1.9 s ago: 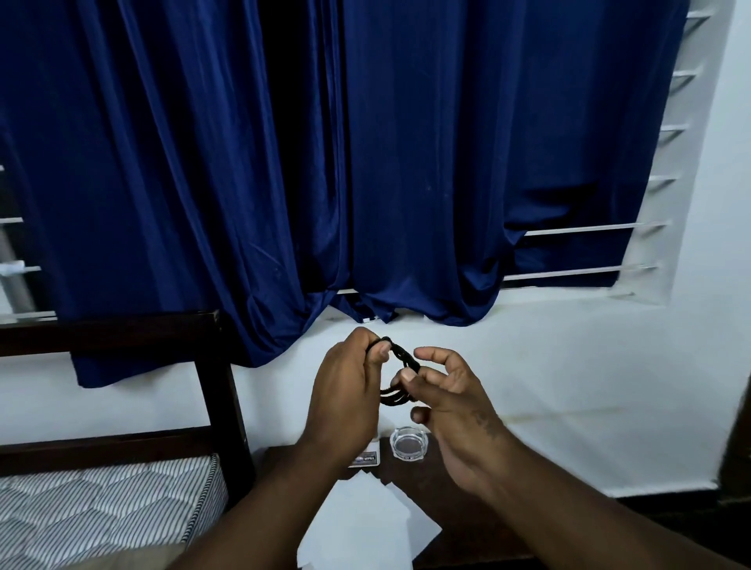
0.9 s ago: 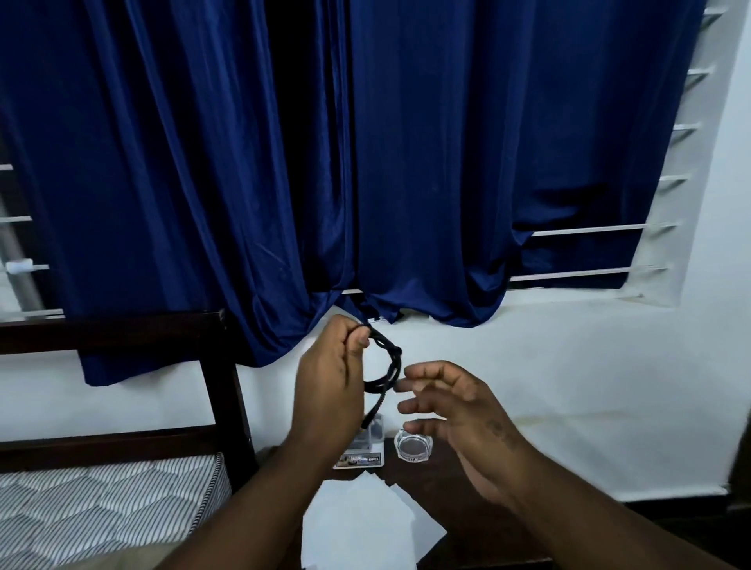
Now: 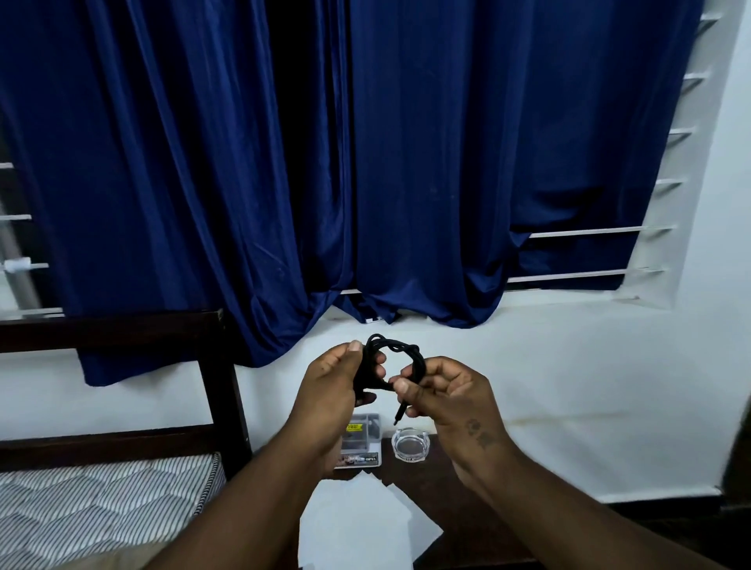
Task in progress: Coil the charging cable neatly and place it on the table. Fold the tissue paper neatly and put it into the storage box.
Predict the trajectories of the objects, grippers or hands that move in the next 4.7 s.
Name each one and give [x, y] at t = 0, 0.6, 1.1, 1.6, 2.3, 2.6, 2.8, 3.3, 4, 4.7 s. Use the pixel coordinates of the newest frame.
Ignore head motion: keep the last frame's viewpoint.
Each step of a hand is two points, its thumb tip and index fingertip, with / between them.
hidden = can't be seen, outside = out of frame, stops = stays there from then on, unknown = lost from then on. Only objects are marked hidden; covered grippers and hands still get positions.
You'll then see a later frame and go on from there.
black charging cable: [391, 364] [376, 396] [320, 423] [278, 433] [283, 464] stops
left hand: [355, 341]/[385, 358] [361, 384]/[366, 372] [301, 420]/[299, 411] [262, 441]/[264, 436] [274, 461]/[272, 460] [272, 464]/[269, 461] [265, 465]/[263, 458] [327, 470]/[323, 475] [356, 517]/[328, 488] [354, 506]/[338, 474]
right hand: [395, 386]/[403, 379] [384, 408]/[385, 397] [339, 435]/[337, 427] [290, 440]/[295, 436] [291, 465]/[294, 463] [294, 465]/[296, 466] [303, 466]/[300, 464] [375, 458]/[371, 454] [381, 528]/[384, 512] [382, 522]/[385, 508]

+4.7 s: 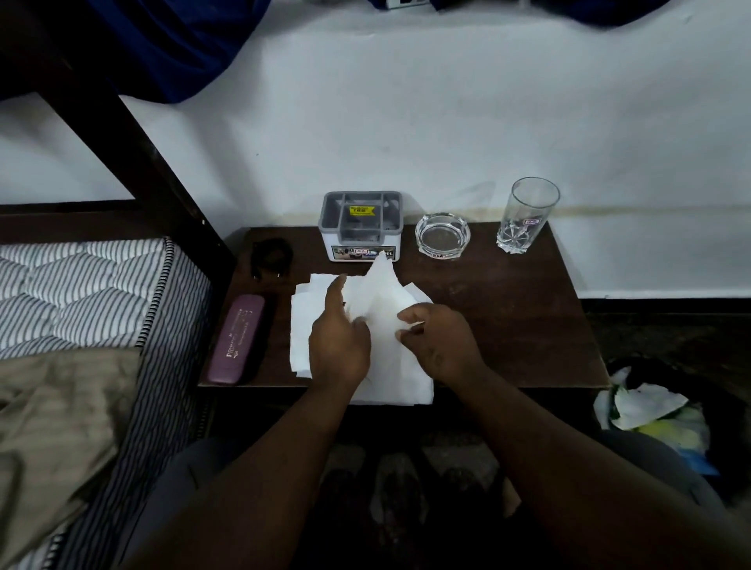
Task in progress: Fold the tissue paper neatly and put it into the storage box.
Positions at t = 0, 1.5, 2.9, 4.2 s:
stack of white tissue paper: [378, 331] [378, 341] [346, 333] [378, 319]
left hand: [361, 316]/[338, 276] [353, 348]/[336, 320] [323, 306]/[304, 290] [331, 297]/[346, 313]
right hand: [398, 332]/[402, 316] [418, 330]/[434, 293] [353, 321]/[375, 297] [379, 305]/[377, 286]

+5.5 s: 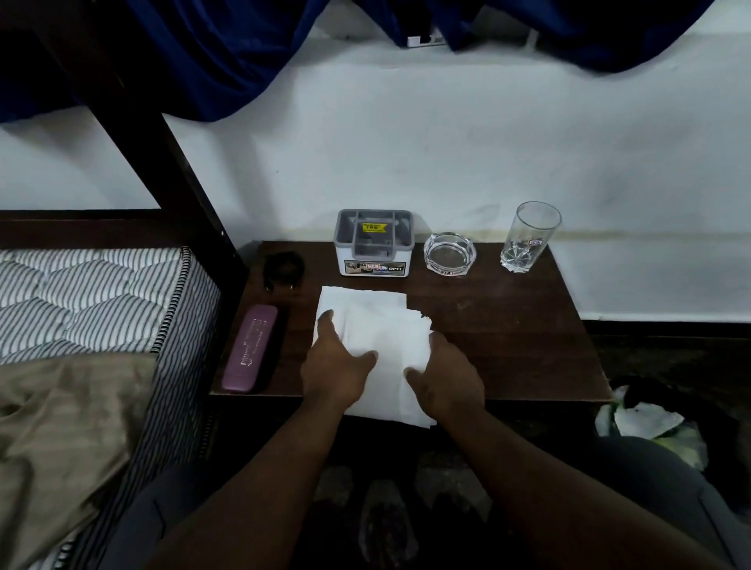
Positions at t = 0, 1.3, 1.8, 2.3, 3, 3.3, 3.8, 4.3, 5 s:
stack of white tissue paper: [385, 357] [362, 336] [364, 332] [365, 331] [372, 319] [384, 303] [376, 326] [370, 340] [369, 343]
left hand: [376, 349]/[330, 311] [342, 334]/[325, 314] [343, 330]/[341, 310] [346, 324]/[323, 284] [358, 311]/[323, 262] [364, 304]/[340, 255] [358, 323]/[348, 287] [348, 338]/[340, 331] [350, 333]/[329, 320]
right hand: [407, 368]/[428, 340] [390, 342]/[397, 318] [382, 344]/[392, 318] [383, 347]/[393, 318] [377, 328]/[411, 306] [401, 298]/[401, 278] [398, 329]/[404, 311] [390, 351]/[402, 332] [388, 360]/[412, 317]

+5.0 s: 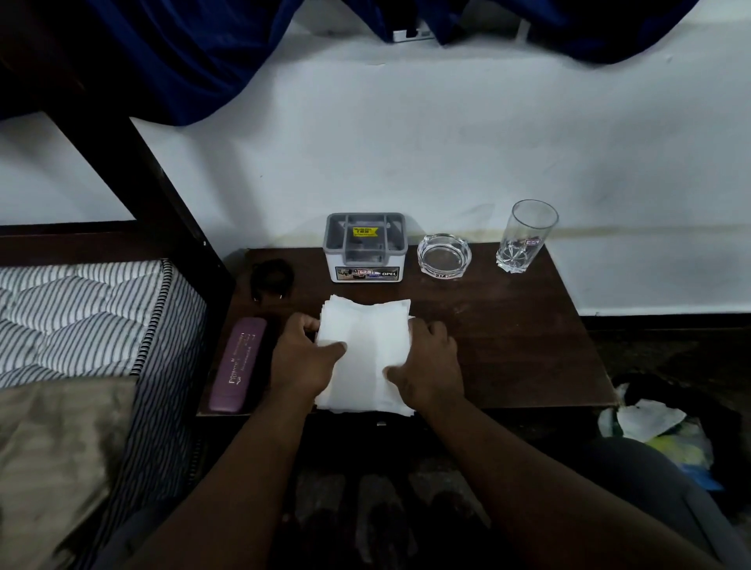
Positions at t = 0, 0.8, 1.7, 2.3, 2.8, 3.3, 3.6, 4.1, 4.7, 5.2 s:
stack of white tissue paper: [365, 354] [371, 336] [375, 312] [380, 312] [377, 314] [385, 313] [402, 333] [410, 316] [406, 317] [404, 285]
left hand: [344, 344]/[322, 331] [339, 344]/[341, 320] [360, 321]/[346, 285] [368, 297]/[358, 269] [356, 290]/[331, 269] [361, 319]/[354, 315] [393, 344]/[391, 331] [423, 363]/[410, 323] [392, 339]/[387, 324] [373, 334]/[376, 310]
right hand: [385, 371]/[409, 324] [386, 350]/[416, 316] [390, 326]/[403, 286] [384, 323]/[394, 298] [398, 322]/[402, 294] [406, 316]/[407, 300] [407, 326]/[406, 315] [413, 292]/[398, 310] [414, 319]/[409, 297] [428, 269]/[404, 315]

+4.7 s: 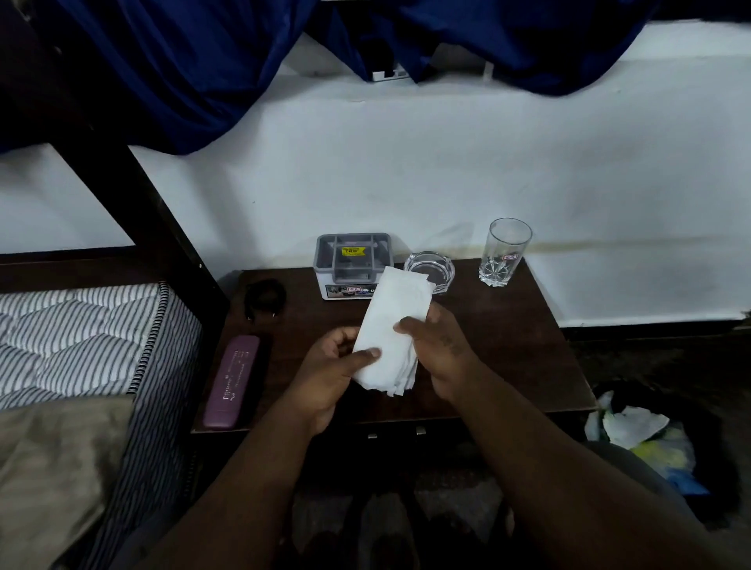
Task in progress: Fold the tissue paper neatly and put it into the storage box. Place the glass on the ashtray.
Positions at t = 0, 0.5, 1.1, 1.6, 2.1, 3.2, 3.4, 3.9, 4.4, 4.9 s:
stack of white tissue paper: [392, 330] [388, 299] [406, 258] [403, 209] [395, 224] [384, 228] stops
left hand: [379, 351]/[374, 337] [361, 347]/[363, 324] [376, 320]/[374, 292] [376, 306]/[367, 273] [379, 300]/[368, 266] [380, 301]/[366, 270] [379, 299]/[367, 267] [426, 314]/[425, 278] [489, 288]/[486, 258] [487, 274]/[508, 238]
right hand: [399, 331]/[394, 311] [407, 284]/[389, 327] [399, 275]/[402, 271] [397, 221]/[406, 239] [385, 242]/[394, 253] [367, 247]/[393, 237] [366, 251]/[402, 234] [436, 264]/[468, 228] [516, 271]/[543, 258] [503, 275]/[526, 238]

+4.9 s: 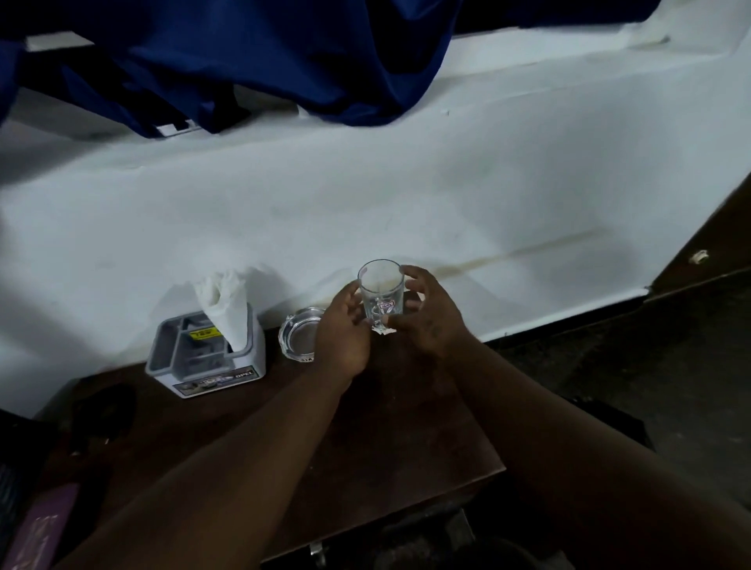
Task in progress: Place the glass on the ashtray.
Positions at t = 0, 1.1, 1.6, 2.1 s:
clear drinking glass: [383, 295] [302, 297] [299, 314] [301, 315]
left hand: [365, 328]/[374, 287] [286, 332]/[279, 286] [277, 347]/[278, 298] [278, 345]/[281, 301]
right hand: [381, 328]/[400, 279] [305, 317]/[318, 270] [302, 329]/[310, 286] [302, 331]/[311, 285]

